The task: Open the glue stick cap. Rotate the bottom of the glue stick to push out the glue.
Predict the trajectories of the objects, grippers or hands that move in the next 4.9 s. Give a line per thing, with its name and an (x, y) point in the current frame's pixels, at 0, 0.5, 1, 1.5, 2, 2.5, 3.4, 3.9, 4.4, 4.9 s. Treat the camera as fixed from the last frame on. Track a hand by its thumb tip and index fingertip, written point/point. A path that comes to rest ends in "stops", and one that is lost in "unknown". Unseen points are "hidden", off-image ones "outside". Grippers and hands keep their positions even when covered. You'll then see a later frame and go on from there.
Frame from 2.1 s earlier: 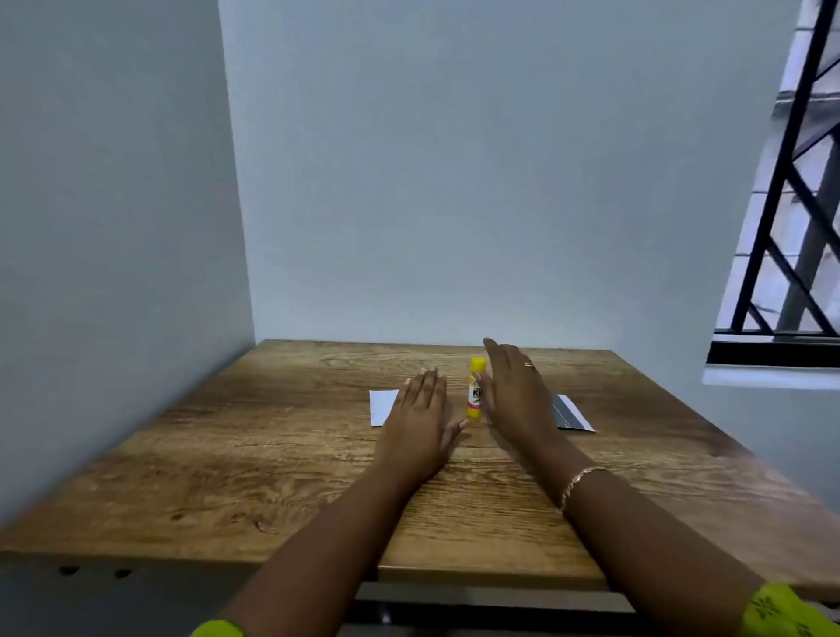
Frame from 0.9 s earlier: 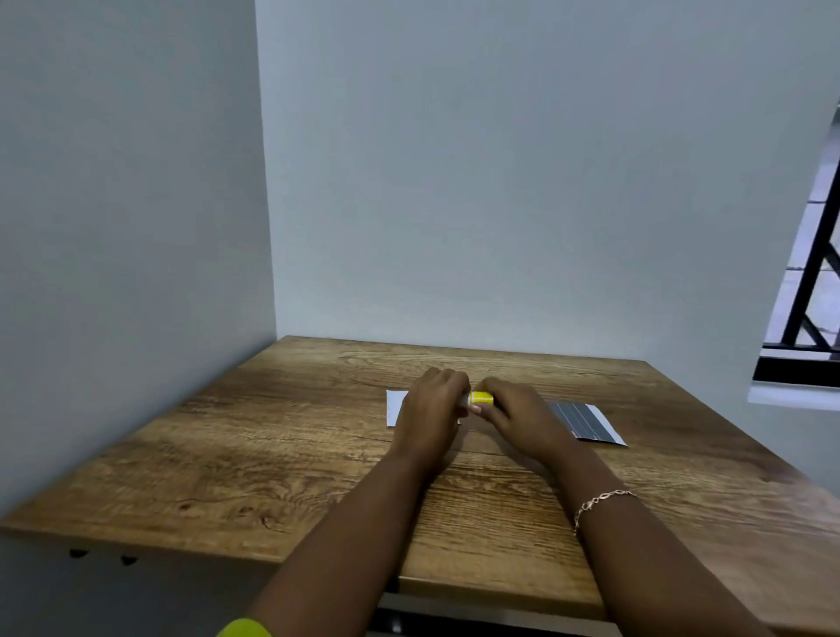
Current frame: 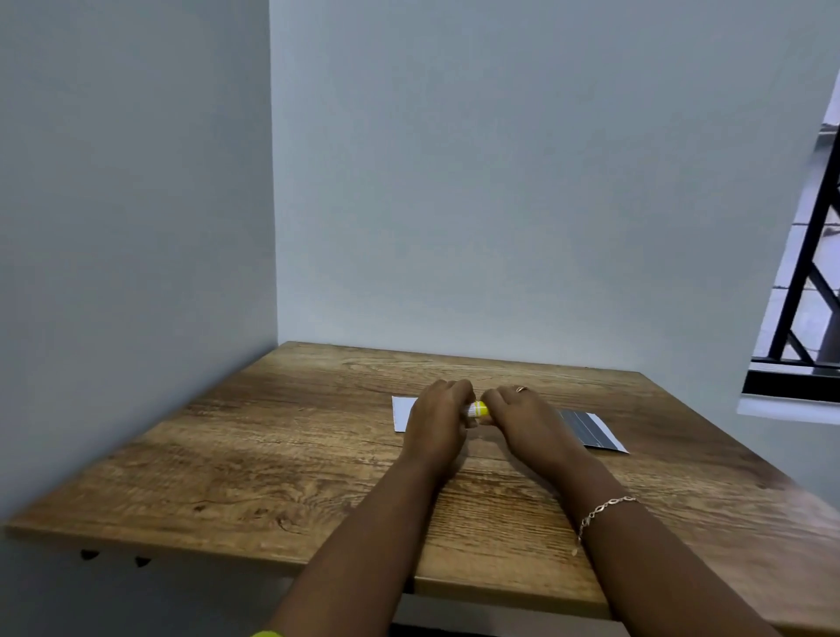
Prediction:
glue stick: (469, 411) (468, 410) (467, 410) (470, 412) (481, 420) (493, 422) (481, 413) (481, 399) stops
yellow glue stick cap: (484, 410) (490, 408) (489, 407) (492, 409) (500, 417) (557, 416) (632, 472) stops
left hand: (459, 414)/(464, 408) (463, 413)/(468, 406) (467, 413)/(469, 404) (469, 415)/(473, 402) (481, 424)/(492, 419) (501, 426)/(504, 435) (489, 412)/(472, 400) (488, 398)/(470, 391) (487, 393)/(471, 387) (483, 393)/(472, 386)
right hand: (487, 416)/(485, 404) (480, 408)/(485, 408) (481, 406)/(482, 409) (478, 409)/(484, 426) (498, 421)/(489, 412) (567, 427)/(550, 410) (584, 430)/(594, 398) (458, 432)/(473, 421) (461, 428)/(479, 426) (460, 425)/(480, 421)

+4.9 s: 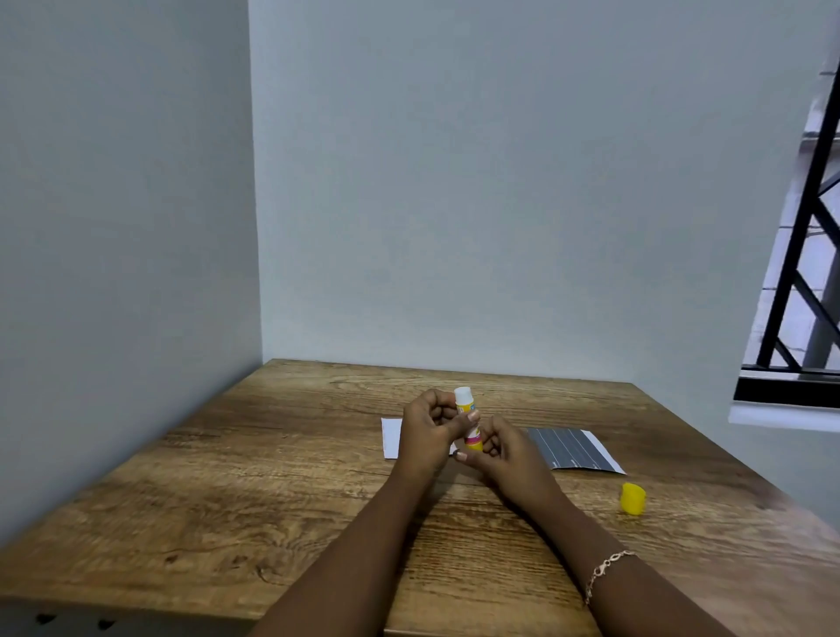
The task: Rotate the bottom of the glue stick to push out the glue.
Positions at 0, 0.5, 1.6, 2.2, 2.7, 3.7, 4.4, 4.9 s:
left hand: (476, 417)/(464, 411) (477, 410)/(464, 407) (478, 407)/(462, 405) (476, 407)/(462, 402) (476, 405)/(460, 399) (473, 400)/(467, 391) stops
right hand: (453, 452)/(473, 447) (454, 449)/(472, 443) (454, 450)/(470, 445) (456, 443)/(464, 442) (452, 442)/(460, 440) (467, 419)/(462, 438) (478, 417)/(463, 438) (470, 428)/(463, 439)

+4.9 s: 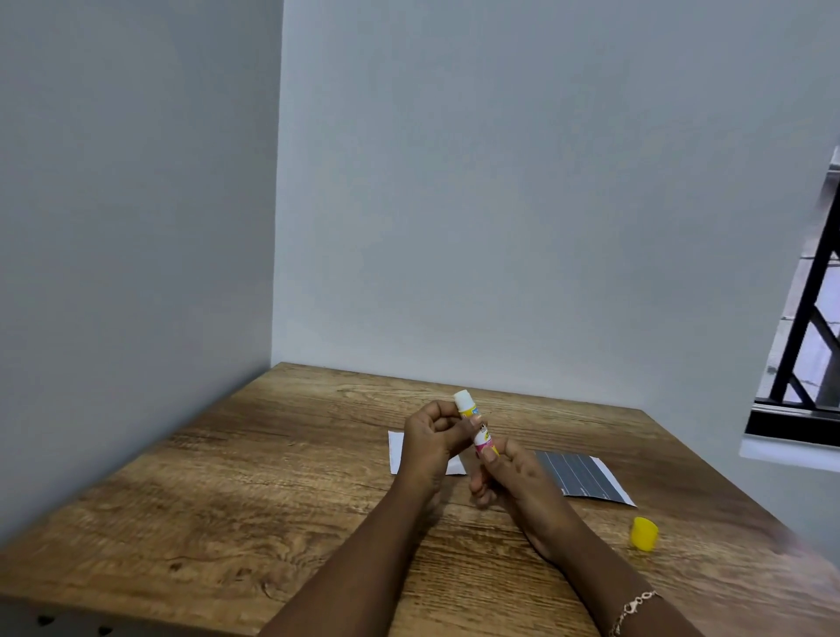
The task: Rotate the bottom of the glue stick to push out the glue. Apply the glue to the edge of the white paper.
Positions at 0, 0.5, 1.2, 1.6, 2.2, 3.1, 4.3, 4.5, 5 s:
glue stick: (476, 426) (477, 426) (477, 425) (480, 426) (478, 428) (471, 449) (466, 454) (465, 453) (517, 431)
white paper: (398, 452) (398, 452) (398, 452) (398, 452) (398, 452) (419, 452) (431, 441) (426, 438) (445, 484)
left hand: (483, 421)/(476, 416) (484, 422)/(475, 419) (481, 419)/(479, 414) (487, 423)/(480, 419) (484, 423)/(481, 416) (391, 422)/(395, 426) (415, 433)/(405, 436) (421, 432)/(396, 428) (428, 458)/(420, 452)
right hand: (481, 450)/(473, 460) (480, 453)/(472, 455) (494, 436)/(471, 470) (487, 448)/(473, 464) (493, 446)/(472, 472) (473, 448)/(454, 450) (465, 452)/(448, 460) (466, 451)/(448, 460) (517, 425)/(514, 412)

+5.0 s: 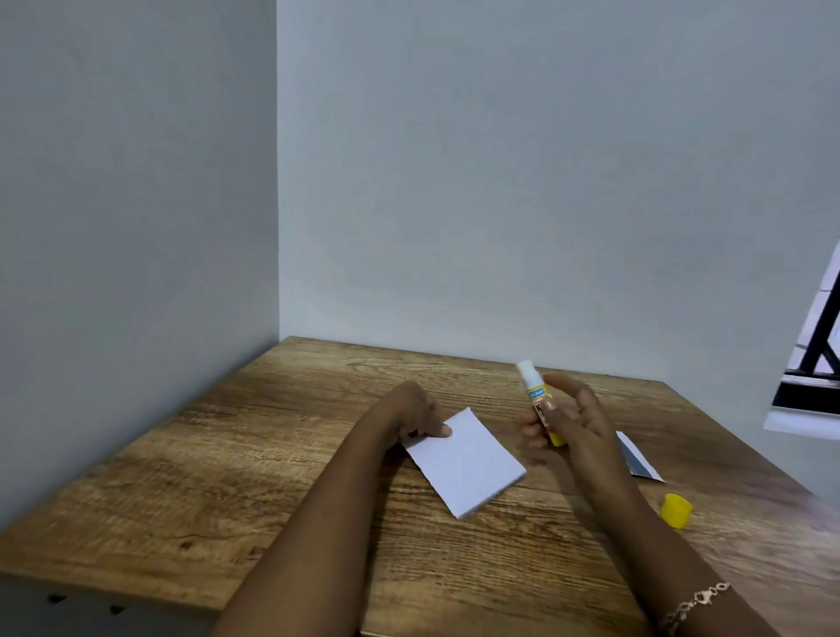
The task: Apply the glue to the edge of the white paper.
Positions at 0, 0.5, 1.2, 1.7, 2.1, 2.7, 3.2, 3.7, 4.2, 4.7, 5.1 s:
glue stick: (542, 405) (538, 388) (493, 411) (497, 416) (514, 426) (545, 447) (564, 455) (570, 448) (531, 424) (522, 423) (520, 430)
white paper: (463, 460) (472, 481) (471, 481) (471, 478) (470, 478) (469, 480) (475, 484) (467, 475) stops
left hand: (445, 433)/(437, 426) (458, 455)/(454, 442) (459, 452)/(453, 440) (456, 452)/(447, 441) (457, 453)/(449, 440) (455, 456)/(450, 438) (482, 459)/(470, 432) (452, 446)/(435, 418) (475, 456)/(459, 443) stops
right hand: (542, 399)/(539, 385) (520, 389)/(515, 383) (477, 414)/(477, 418) (481, 422)/(482, 421) (497, 432)/(499, 435) (524, 453)/(527, 455) (543, 459)/(545, 464) (550, 445)/(552, 457) (512, 425)/(518, 433) (503, 428)/(507, 431) (500, 436)/(506, 438)

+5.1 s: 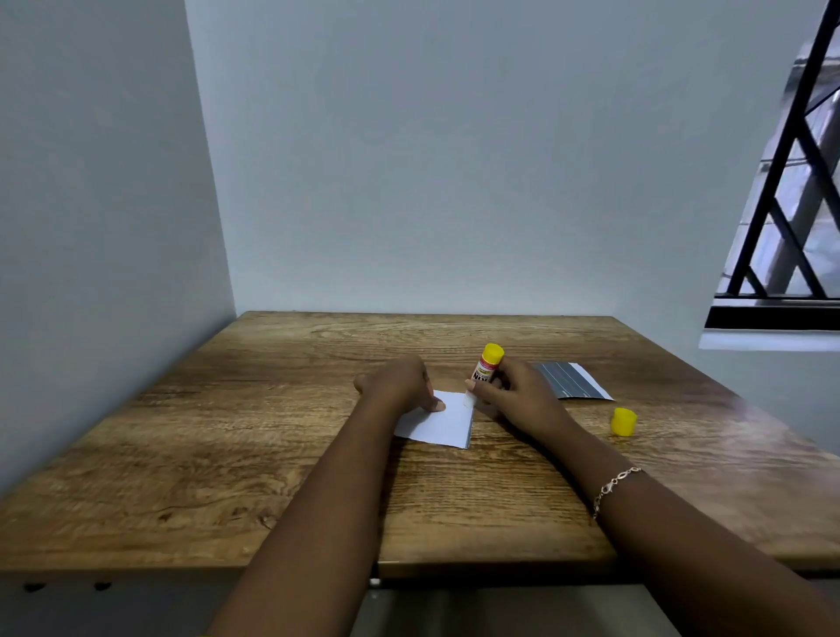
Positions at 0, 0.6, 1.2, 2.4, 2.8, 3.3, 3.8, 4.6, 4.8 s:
glue stick: (483, 372) (480, 394) (477, 403) (477, 376) (474, 377) (446, 390) (421, 405) (506, 349) (503, 349)
white paper: (436, 418) (433, 420) (430, 419) (421, 412) (421, 411) (415, 415) (404, 419) (419, 419) (419, 425)
left hand: (445, 400)/(427, 393) (443, 405)/(427, 398) (442, 405)/(441, 377) (428, 399)/(406, 387) (426, 399)/(406, 387) (422, 398)/(406, 387) (402, 389)/(402, 386) (446, 409)/(450, 398) (444, 409)/(439, 399)
right hand: (465, 380)/(471, 381) (461, 406)/(466, 399) (458, 414)/(457, 407) (460, 379)/(468, 387) (456, 385)/(467, 391) (425, 402)/(433, 400) (405, 421)/(402, 413) (488, 347)/(489, 359) (485, 346)/(486, 358)

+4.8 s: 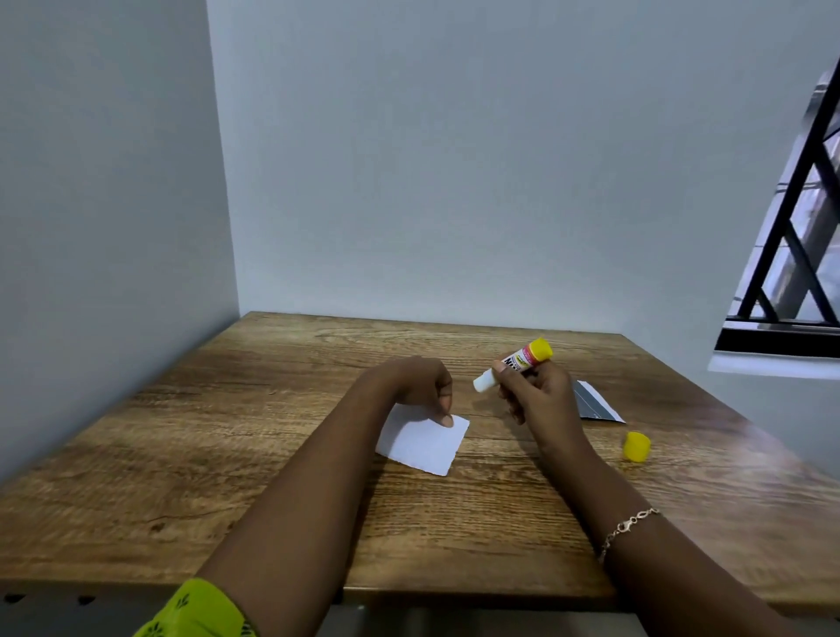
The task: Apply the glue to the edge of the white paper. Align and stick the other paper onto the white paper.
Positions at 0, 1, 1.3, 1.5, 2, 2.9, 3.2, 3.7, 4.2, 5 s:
glue stick: (514, 364) (506, 380) (503, 383) (496, 386) (472, 401) (516, 392) (623, 379) (669, 414) stops
white paper: (423, 437) (446, 426) stops
left hand: (449, 422)/(445, 411) (450, 406)/(430, 388) (448, 409)/(430, 396) (448, 410)/(431, 397) (446, 412)/(429, 401) stops
right hand: (496, 360)/(497, 372) (484, 381)/(492, 391) (484, 385)/(492, 395) (480, 389)/(491, 397) (450, 411)/(460, 410) (509, 382)/(494, 369) (607, 377)/(608, 347) (652, 425)/(658, 390) (720, 364)/(726, 340) (560, 405)/(549, 402)

